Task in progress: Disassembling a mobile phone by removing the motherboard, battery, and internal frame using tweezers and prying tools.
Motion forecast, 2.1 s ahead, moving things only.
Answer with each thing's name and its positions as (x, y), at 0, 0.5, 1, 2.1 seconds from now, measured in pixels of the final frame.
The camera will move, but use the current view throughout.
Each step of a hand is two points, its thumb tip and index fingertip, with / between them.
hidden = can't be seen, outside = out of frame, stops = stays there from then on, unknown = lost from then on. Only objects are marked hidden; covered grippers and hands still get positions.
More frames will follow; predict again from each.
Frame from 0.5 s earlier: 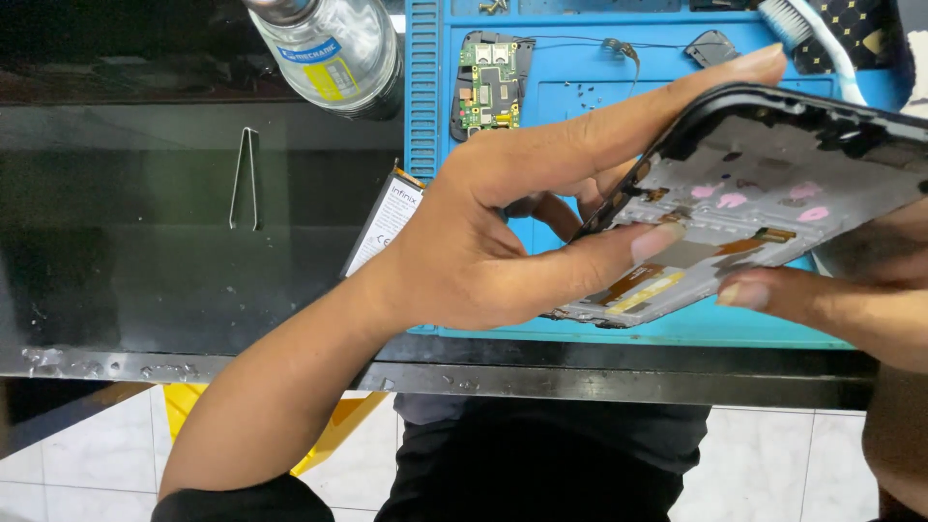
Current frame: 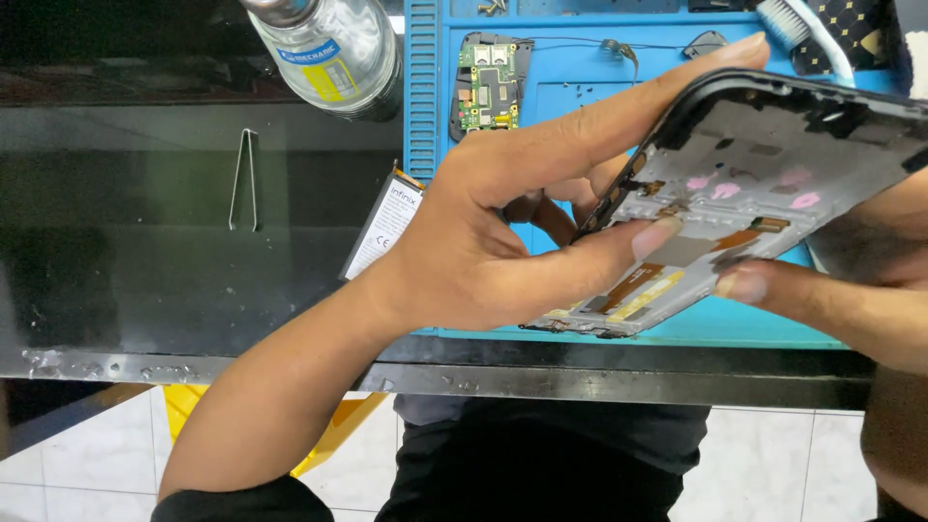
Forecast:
phone frame with display assembly: (713, 206) (696, 159) (690, 157) (700, 176)
left hand: (656, 190)/(667, 24) (649, 187)/(643, 23) (645, 177)/(625, 24) (661, 199)/(663, 45)
right hand: (724, 275)/(686, 218) (756, 183)/(796, 157) (748, 171)/(767, 140) (747, 160)/(747, 156)

